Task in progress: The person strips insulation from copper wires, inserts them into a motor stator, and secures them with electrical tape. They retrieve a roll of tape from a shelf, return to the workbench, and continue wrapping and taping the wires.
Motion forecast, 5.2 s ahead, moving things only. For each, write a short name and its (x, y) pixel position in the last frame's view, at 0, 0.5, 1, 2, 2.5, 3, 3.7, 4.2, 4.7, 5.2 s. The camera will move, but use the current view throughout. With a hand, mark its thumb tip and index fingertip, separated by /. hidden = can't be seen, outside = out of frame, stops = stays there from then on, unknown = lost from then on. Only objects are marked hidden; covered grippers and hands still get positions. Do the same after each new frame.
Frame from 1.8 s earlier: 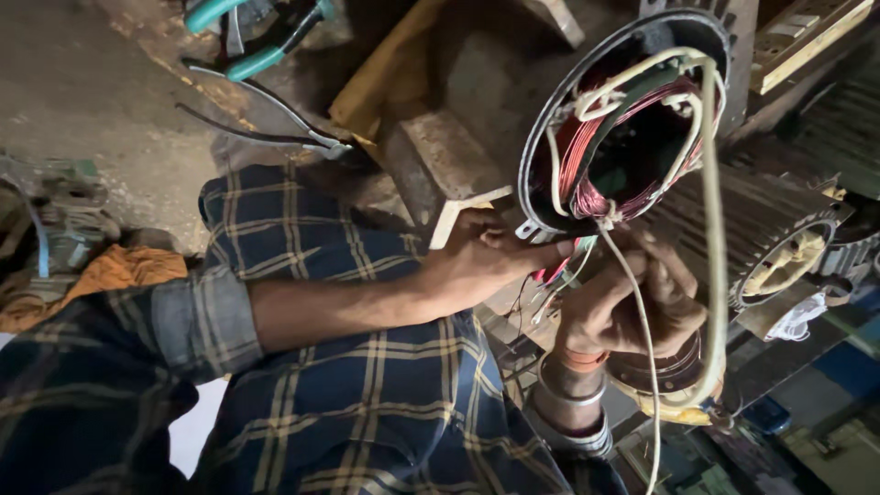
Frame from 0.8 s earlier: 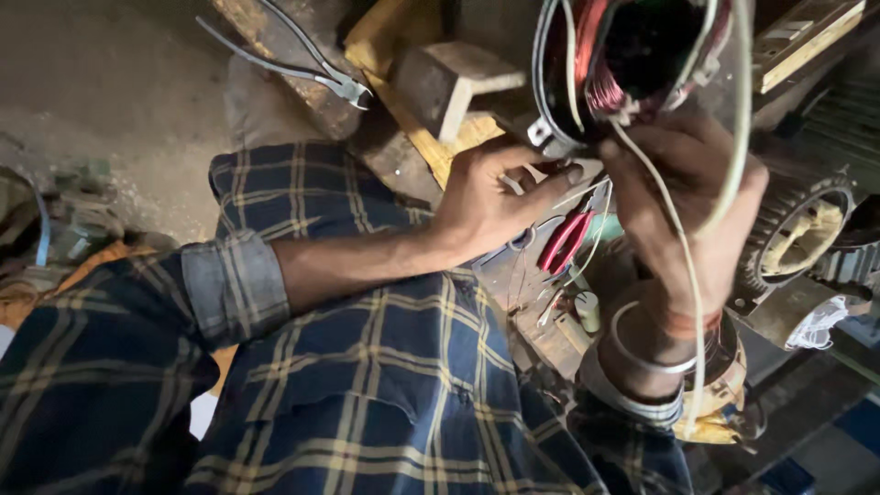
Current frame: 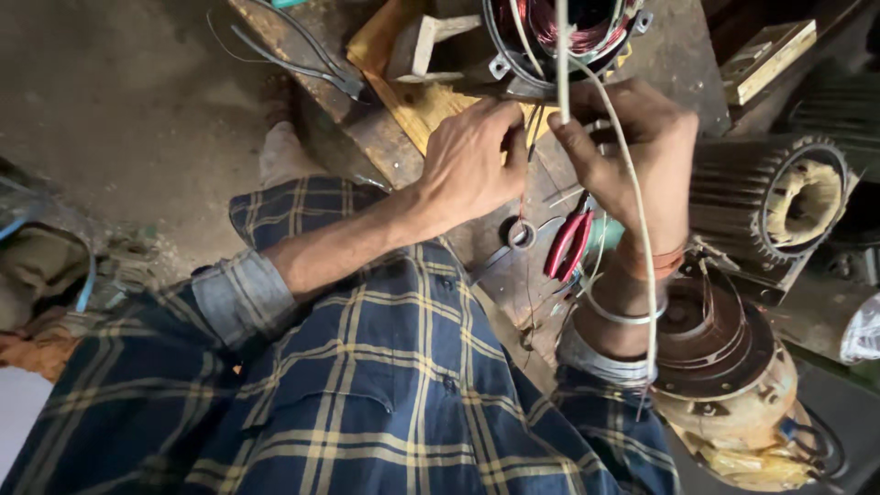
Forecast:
long white-sleeved copper lead wire: (562, 62) (540, 41) (518, 34) (468, 17) (478, 25) (497, 36) (519, 41) (517, 25) outside (544, 6)
pair of sleeved thin copper wires: (531, 138) (536, 143) (532, 156) (548, 137) (554, 126) (559, 124) (554, 154) (553, 126) (568, 101) (534, 149)
left hand: (512, 139)/(510, 129) (489, 243)/(481, 237) unknown
right hand: (564, 118)/(578, 104) (507, 174)/(508, 175) (483, 211)/(481, 210) (493, 168)/(497, 167) (474, 172)/(486, 177) (483, 184)/(491, 175) (491, 214)/(492, 214) (467, 203)/(477, 206) (474, 189)/(492, 171) (467, 217)/(474, 194)

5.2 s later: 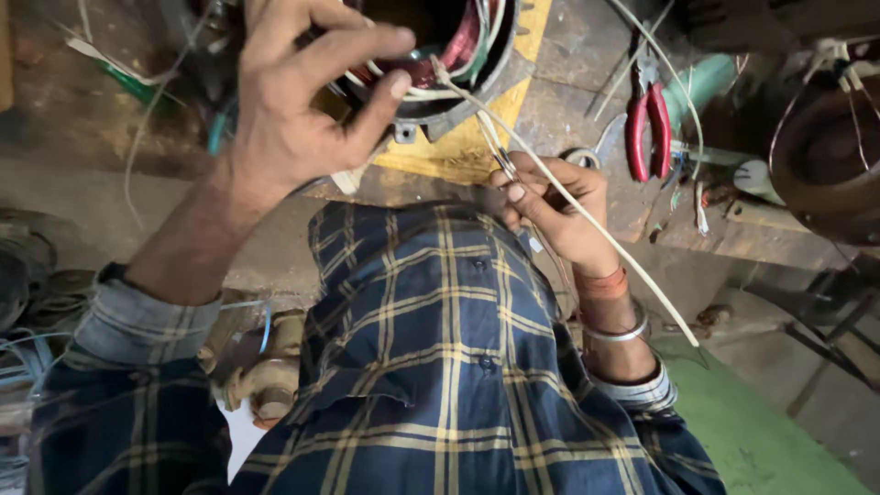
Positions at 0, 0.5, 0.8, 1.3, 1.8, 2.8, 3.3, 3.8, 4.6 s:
long white-sleeved copper lead wire: (584, 213) (584, 213) (571, 247) (653, 177) (523, 52) (611, 61) (611, 61) (611, 61) hidden
long white-sleeved copper lead wire: (392, 83) (329, 37) (329, 37) (329, 37) (329, 37) (329, 37) (329, 37) (329, 37) hidden
left hand: (392, 75)/(391, 55) (418, 84)/(412, 55) (497, 175)/(519, 143) (431, 36)/outside outside (578, 168)/(535, 139) (567, 142)/(560, 125) (571, 134)/(537, 116) (490, 30)/(478, 7)
right hand: (514, 189)/(508, 160) (826, 237)/(723, 203) (684, 360)/(655, 322) (731, 266)/(704, 239) (639, 194)/(615, 184) (601, 25)/(624, 16) (648, 42)/(656, 41) (554, 91)/(551, 70) (556, 133)/(562, 132)

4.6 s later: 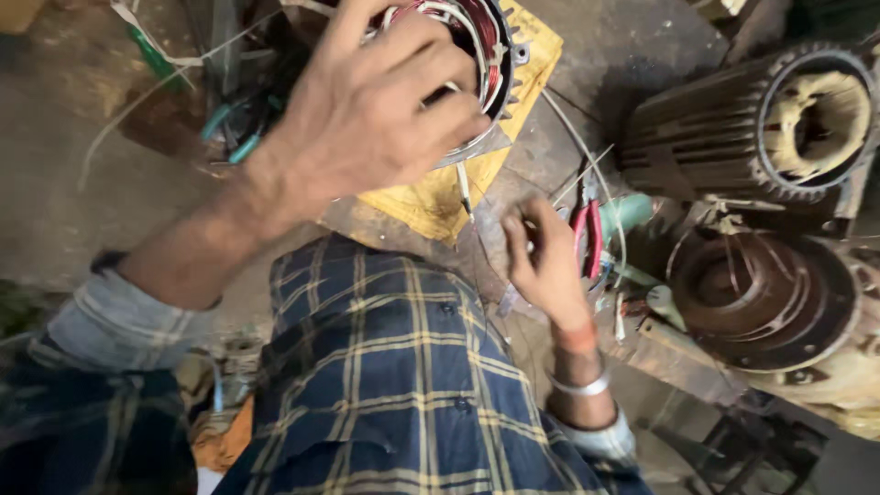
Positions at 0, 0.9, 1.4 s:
left hand: (478, 116)/(474, 97) (409, 157)/(425, 145) (355, 111)/(382, 103)
right hand: (508, 222)/(513, 224) (580, 271)/(562, 278) (513, 262)/(514, 269)

